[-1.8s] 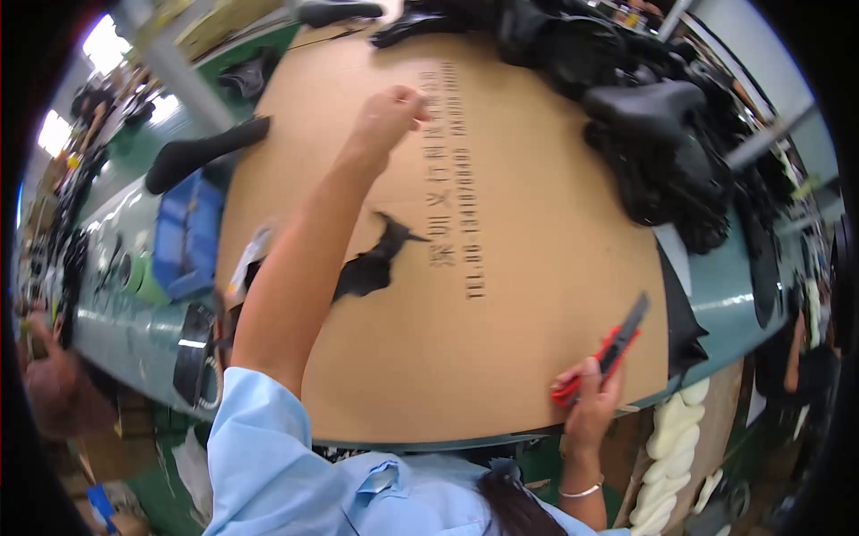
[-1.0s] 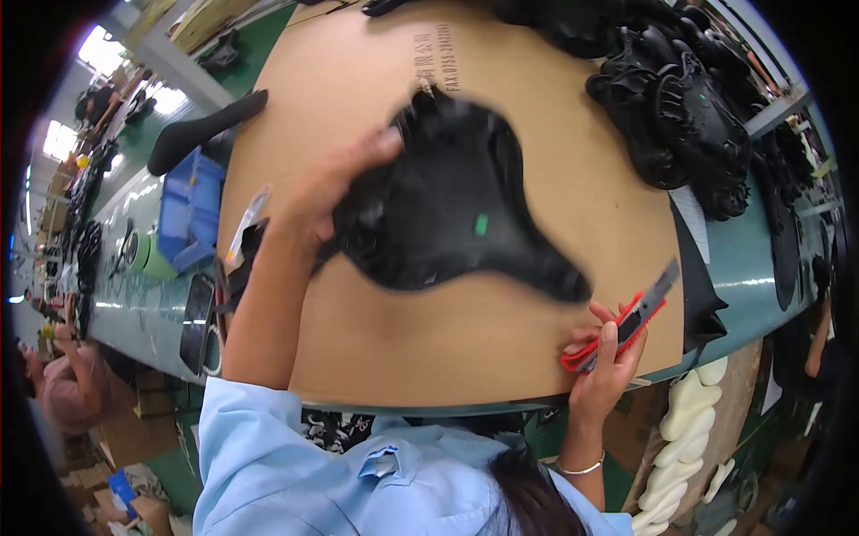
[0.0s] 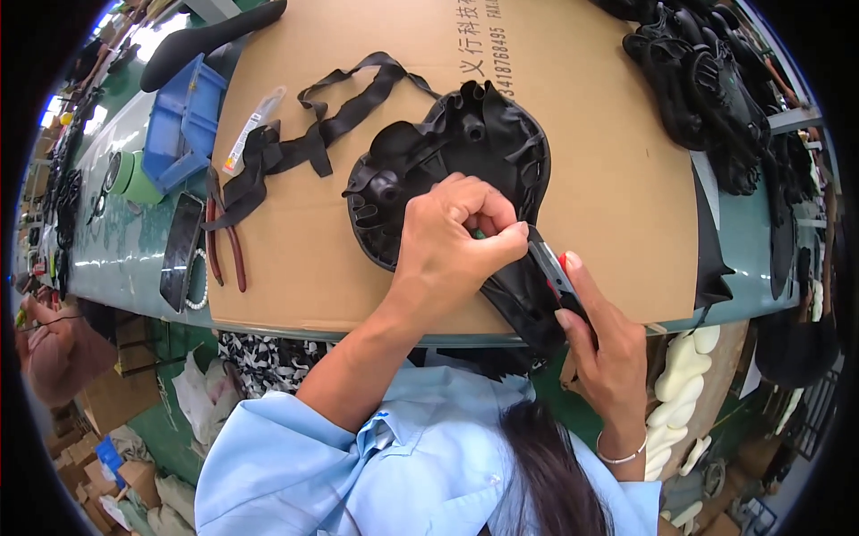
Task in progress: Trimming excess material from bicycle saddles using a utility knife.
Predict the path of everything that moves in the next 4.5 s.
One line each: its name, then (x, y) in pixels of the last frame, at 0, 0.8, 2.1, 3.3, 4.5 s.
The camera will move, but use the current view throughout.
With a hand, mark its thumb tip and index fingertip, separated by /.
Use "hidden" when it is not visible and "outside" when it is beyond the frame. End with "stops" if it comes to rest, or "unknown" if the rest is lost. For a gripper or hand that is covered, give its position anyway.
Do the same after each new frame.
red utility knife: (558, 281) (590, 339) (531, 357) (538, 279) (536, 233)
black bicycle saddle: (463, 201) (478, 203) (463, 228) (413, 218) (412, 224)
left hand: (517, 230)/(500, 235) (482, 284)/(485, 264) (536, 210)/(532, 205) (481, 263)/(476, 272) (509, 140)/(483, 140)
right hand: (565, 310)/(574, 252) (580, 363)/(614, 321) (540, 361)/(534, 303) (565, 317)/(537, 256) (539, 265)/(543, 198)

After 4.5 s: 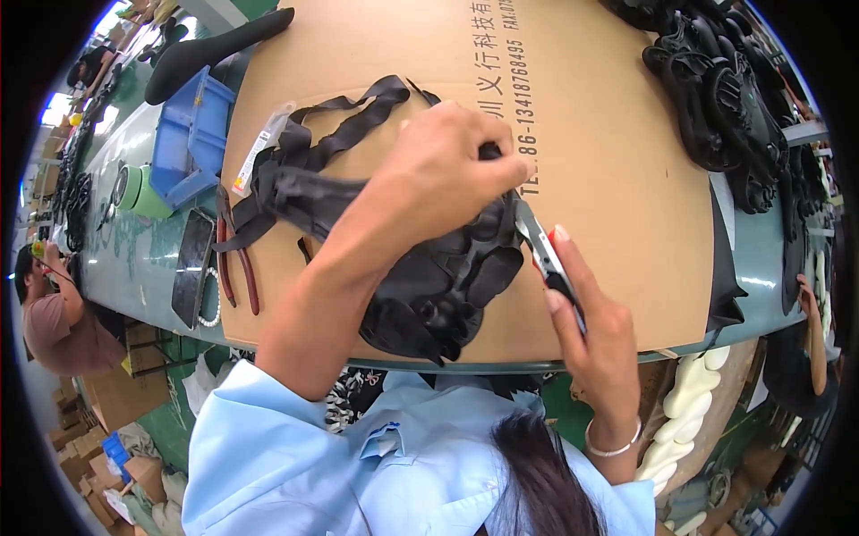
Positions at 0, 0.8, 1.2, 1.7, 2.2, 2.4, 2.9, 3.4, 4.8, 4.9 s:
red utility knife: (550, 268) (537, 329) (573, 302) (563, 345) (560, 382) (584, 295) (725, 287) (684, 294) (574, 291) (571, 293)
black bicycle saddle: (423, 248) (414, 232) (437, 230) (450, 357) (454, 344) (458, 351) outside outside hidden hidden
black bicycle saddle: (741, 114) (741, 114) (741, 114) (741, 114) (741, 114) (741, 114) (741, 114) (760, 115) (471, 243) (468, 252)
long black cover offcut strip: hidden (479, 206) (453, 171) (379, 173) (155, 154) (379, 143) stops
left hand: (526, 174)/(498, 171) (475, 184)/(451, 185) (396, 146)/(404, 155) (348, 63)/(356, 111) (214, 164)/(195, 133) (422, 235)/(397, 176) outside (739, 117)/(695, 97) (521, 265)/(507, 270) (519, 268)/(504, 273)
right hand: (552, 300)/(559, 232) (538, 349)/(540, 286) (574, 335)/(578, 276) (587, 384)/(569, 323) (542, 411)/(593, 361) (539, 338)/(602, 272) (708, 273)/(725, 260) (669, 279)/(678, 273) (576, 315)/(595, 259) (569, 320)/(583, 262)

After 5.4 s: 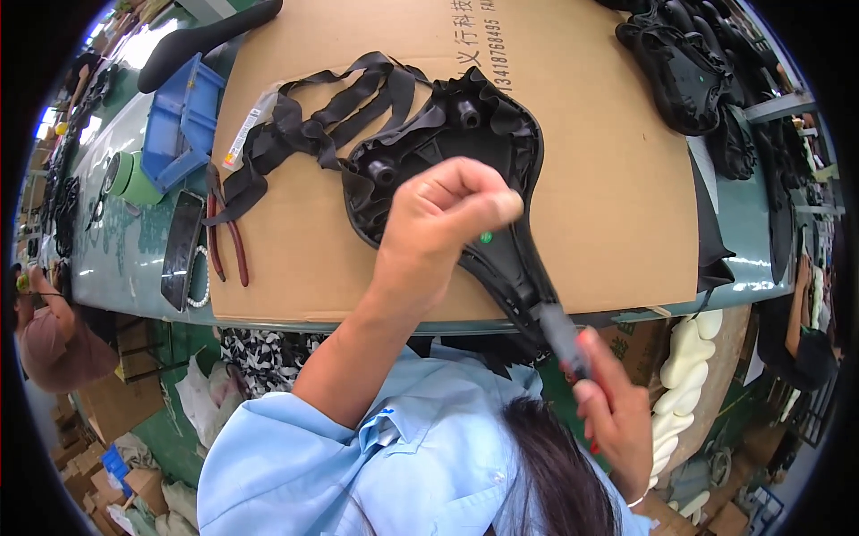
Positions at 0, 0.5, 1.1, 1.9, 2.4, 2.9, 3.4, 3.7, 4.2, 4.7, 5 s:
red utility knife: (570, 355) (557, 345) (552, 328) (594, 327) (531, 355) (554, 181) (565, 288) (542, 306) (561, 200) (534, 206) (520, 265)
black bicycle saddle: (459, 194) (487, 258) (462, 213) (451, 253) (426, 276) (419, 254) (420, 233) (409, 236) (389, 177) (392, 149) (416, 113)
left hand: (515, 203)/(509, 199) (446, 153)/(449, 156) (488, 251)/(484, 244) (529, 249)/(517, 236) (540, 208)/(527, 207) (386, 184)/(378, 179) (502, 263)/(489, 268) (463, 244)/(461, 253) (511, 132)/(503, 147) (503, 135)/(471, 134) outside
right hand: (571, 388)/(580, 335) (556, 374)/(575, 322) (556, 358)/(568, 313) (598, 344)/(613, 286) (536, 386)/(516, 321) (534, 206)/(535, 184) (576, 315)/(578, 254) (556, 356)/(548, 297) (564, 230)/(549, 173) (545, 238)/(548, 173) (523, 291)/(541, 227)

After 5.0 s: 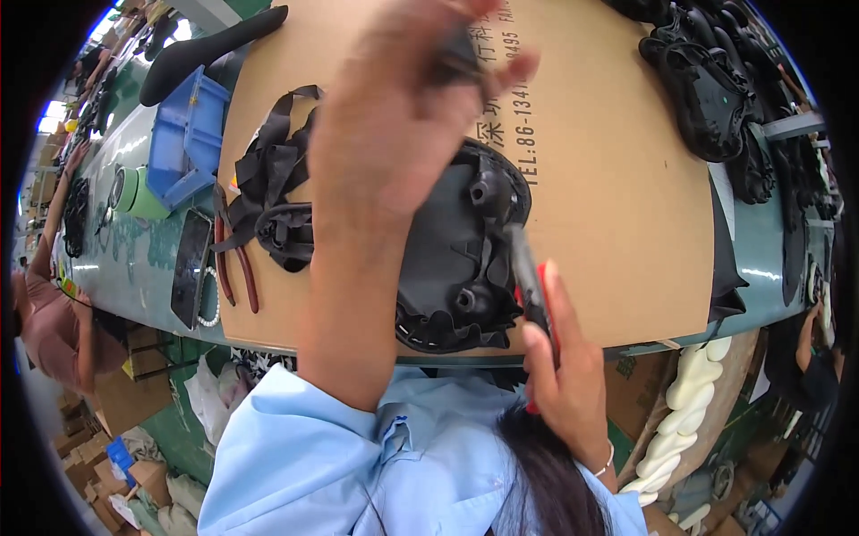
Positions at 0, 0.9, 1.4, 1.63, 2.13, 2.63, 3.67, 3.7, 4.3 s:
red utility knife: (533, 306) (562, 310) (553, 322) (568, 354) (610, 349) (720, 241) (666, 276) (658, 274) (599, 260)
black bicycle saddle: (429, 248) (421, 215) (411, 352) (435, 360) (469, 322) outside hidden hidden hidden
black bicycle saddle: (702, 96) (702, 96) (702, 96) (702, 96) (702, 96) (702, 96) (507, 191) (502, 198) (488, 204)
long black cover offcut strip: (463, 60) (447, 162) (407, 141) (286, 128) (305, 177) (320, 214) stops
left hand: (444, 4)/(493, 19) (397, 110)/(416, 131) (400, 50)/(395, 106) (216, 52)/(239, 104) (330, 172)/(314, 162) outside (509, 131)/(544, 84) (495, 138)/(527, 87) (535, 218)/(519, 220)
right hand: (534, 332)/(556, 267) (563, 337)/(574, 281) (576, 364)/(564, 301) (576, 396)/(589, 332) (552, 378)/(606, 328) (711, 231)/(721, 210) (653, 275)/(661, 257) (641, 273)/(648, 253) (589, 283)/(615, 230)

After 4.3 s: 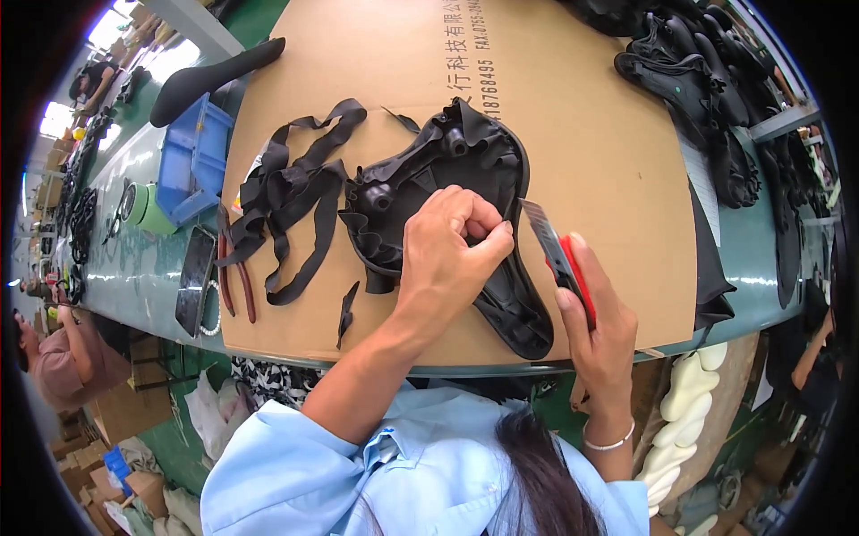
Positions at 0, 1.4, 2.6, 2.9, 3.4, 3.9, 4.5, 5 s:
red utility knife: (564, 268) (566, 330) (497, 380) (575, 369) (529, 209) (515, 306) (527, 348) (520, 356)
black bicycle saddle: (454, 221) (446, 246) (457, 256) (446, 269) (410, 259) (416, 258) (402, 258) (387, 263)
left hand: (500, 232)/(485, 235) (454, 288)/(453, 278) (525, 253)/(516, 250) (494, 149)/(492, 125) (459, 253)/(421, 267) (486, 293)/(473, 299) (449, 286)/(441, 300) (398, 268)/(404, 261)
right hand: (556, 291)/(577, 237) (545, 348)/(592, 294) (495, 386)/(509, 328) (549, 376)/(551, 332) (512, 235)/(519, 211) (551, 349)/(535, 285) (535, 377)/(540, 327) (531, 393)/(528, 335)

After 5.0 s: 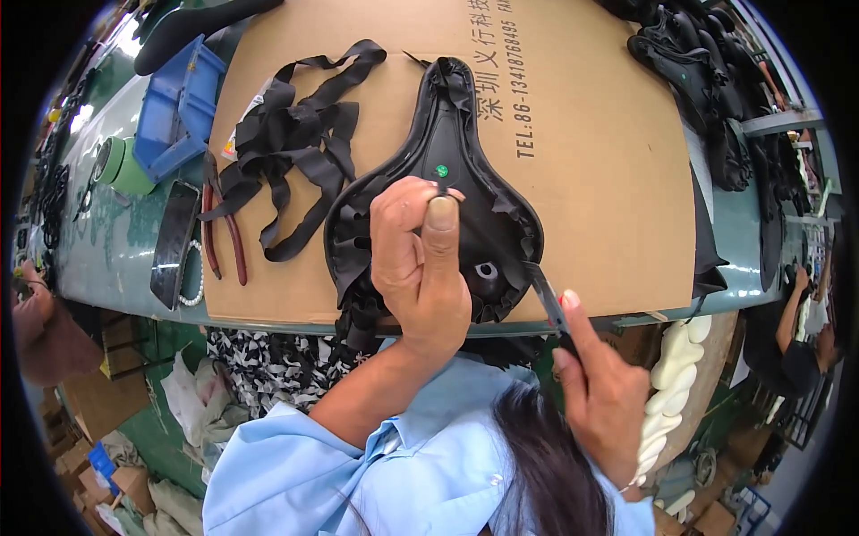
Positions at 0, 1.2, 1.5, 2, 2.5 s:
red utility knife: (556, 315) (538, 253) (550, 263) (539, 313) (552, 286)
black bicycle saddle: (436, 204) (444, 163) (425, 200) (417, 193) (415, 180)
long black cover offcut strip: hidden (531, 80) (488, 173) (485, 152) (465, 124)
left hand: (451, 209)/(454, 203) (514, 10)/(513, 42) (488, 180)/(477, 156) (468, 97)/(444, 113) (430, 62)/(429, 85)
right hand: (563, 355)/(568, 292) (533, 280)/(551, 218) (561, 292)/(553, 226) (536, 335)/(551, 279) (541, 312)/(553, 253)

